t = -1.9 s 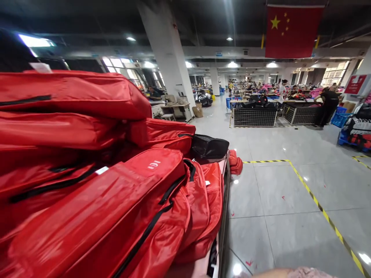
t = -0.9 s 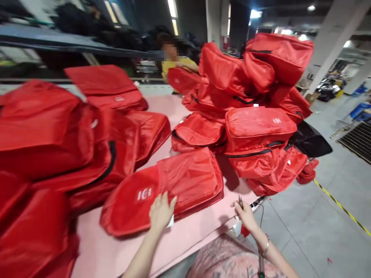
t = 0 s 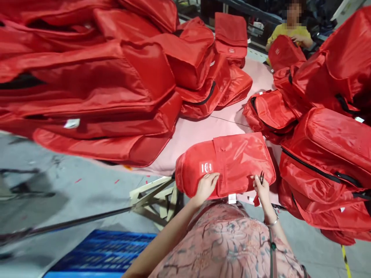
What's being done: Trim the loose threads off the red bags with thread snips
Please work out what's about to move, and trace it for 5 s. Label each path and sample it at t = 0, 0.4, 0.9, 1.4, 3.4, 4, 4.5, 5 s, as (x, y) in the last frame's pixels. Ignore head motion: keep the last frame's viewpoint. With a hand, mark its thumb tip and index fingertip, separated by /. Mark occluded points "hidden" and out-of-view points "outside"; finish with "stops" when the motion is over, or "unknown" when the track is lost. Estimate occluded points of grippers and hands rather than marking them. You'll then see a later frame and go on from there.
red fabric bag with white logo: (225, 164) (224, 166) (223, 167) (219, 169) (216, 170) (217, 170) (218, 169) (220, 168)
black thread snips with red ribbon: (261, 178) (227, 165) (216, 166) (215, 168) hidden (221, 158) (223, 168) (214, 169)
left hand: (217, 177)/(220, 175) (202, 161)/(203, 158) (205, 166)/(205, 163) (203, 168)/(204, 164) (202, 169)/(200, 166) (203, 171)/(201, 166) (208, 165)/(208, 164) (206, 162)/(208, 164)
right hand: (256, 176)/(251, 178) (227, 166)/(226, 166) (217, 169)/(220, 167) (214, 171)/(218, 170) unknown

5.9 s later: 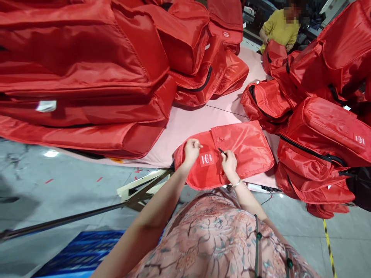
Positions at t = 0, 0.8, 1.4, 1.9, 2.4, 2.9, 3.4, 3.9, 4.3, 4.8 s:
red fabric bag with white logo: (224, 154) (225, 155) (225, 155) (224, 155) (223, 156) (222, 156) (224, 155) (227, 158) (221, 148) (206, 123)
black thread snips with red ribbon: (223, 153) (227, 158) (227, 159) (227, 159) (225, 159) (224, 159) (223, 159) (229, 167) (228, 171) (249, 166)
left hand: (197, 144)/(200, 141) (206, 148)/(204, 149) (197, 147)/(199, 144) (197, 145)/(196, 145) (178, 151)/(179, 148) (150, 146)/(164, 151) (185, 153)/(180, 147) (191, 155)/(180, 154) unknown
right hand: (225, 155)/(224, 154) (228, 161)/(228, 159) (228, 161)/(227, 159) (228, 162)/(227, 159) (225, 162)/(225, 159) (225, 162)/(225, 160) (224, 162)/(225, 159) (228, 171)/(228, 168) (227, 175)/(229, 170) (245, 169)/(247, 163)

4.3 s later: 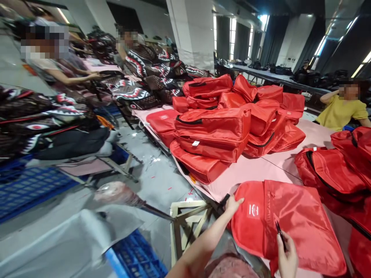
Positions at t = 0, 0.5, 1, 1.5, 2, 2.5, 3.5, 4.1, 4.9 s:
red fabric bag with white logo: (279, 201) (278, 177) (283, 177) (280, 179) (277, 180) (275, 181) (300, 170) (306, 169) (309, 174)
black thread snips with red ribbon: (281, 234) (312, 238) (307, 221) (303, 212) (305, 216) (302, 219) hidden (299, 192) (302, 203)
right hand: (280, 238)/(281, 233) (308, 240)/(309, 233) (305, 225)/(306, 217) (302, 218)/(301, 209) (306, 220)/(303, 215) (301, 224)/(300, 217) unknown

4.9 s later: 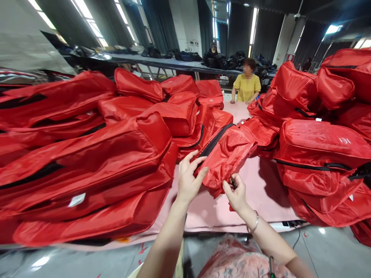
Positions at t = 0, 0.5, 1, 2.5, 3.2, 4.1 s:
red fabric bag with white logo: (226, 156) (216, 164) (215, 168) (221, 158) (221, 178) (224, 175)
black thread snips with red ribbon: (232, 182) (242, 190) (261, 178) (230, 181) (244, 182) (248, 198)
left hand: (206, 166)/(206, 160) (178, 168)/(184, 167) (179, 152)/(187, 156) unknown
right hand: (224, 183)/(230, 184) (236, 187)/(236, 188) (252, 176)/(256, 169) (225, 180)/(221, 179) (243, 183)/(239, 179) (243, 198)/(240, 199)

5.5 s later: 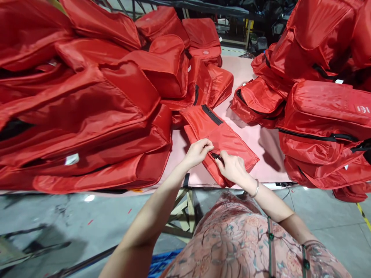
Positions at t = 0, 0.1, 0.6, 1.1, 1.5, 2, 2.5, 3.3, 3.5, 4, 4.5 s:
black thread snips with red ribbon: (217, 157) (216, 156) (224, 157) (240, 154) (260, 155) (256, 154) (256, 155) (257, 161) (248, 169) (244, 175) (237, 179)
left hand: (212, 146)/(210, 149) (212, 147)/(210, 149) (153, 149)/(162, 157) (210, 144)/(207, 146) (225, 175)/(223, 169) (217, 166)/(218, 161) (226, 179)/(228, 179) (232, 180)/(231, 177) (235, 176)/(236, 175) (232, 181)/(232, 180) (230, 178)/(231, 177)
right hand: (218, 160)/(221, 158) (217, 160)/(220, 158) (223, 160)/(225, 160) (239, 156)/(239, 157) (257, 156)/(258, 153) (250, 153)/(250, 154) (250, 153)/(251, 154) (252, 161)/(252, 162) (245, 169)/(245, 169) (239, 180)/(237, 175) (233, 182)/(231, 181)

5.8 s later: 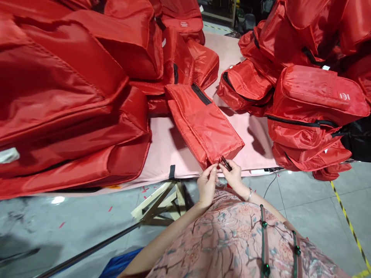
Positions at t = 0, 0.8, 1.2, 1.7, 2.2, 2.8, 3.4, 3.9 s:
red fabric bag with white logo: (203, 126) (202, 126) (202, 125) (204, 126) (203, 132) (201, 136) (204, 136) (204, 135)
black thread snips with red ribbon: (225, 164) (223, 165) (221, 164) (241, 151) (240, 138) (242, 151) (240, 155) (230, 161)
left hand: (215, 169)/(217, 165) (214, 168)/(216, 171) (213, 168)/(216, 171) (205, 175)/(202, 179) (201, 151)/(202, 146) (232, 178)/(231, 180) (225, 158)/(228, 156) (215, 154)/(216, 155)
right hand: (221, 166)/(221, 164) (225, 163)/(223, 174) (223, 161)/(222, 172) (242, 148)/(234, 154) (235, 139)/(237, 137) (248, 151)/(243, 150) (239, 156)/(239, 155) (229, 162)/(230, 163)

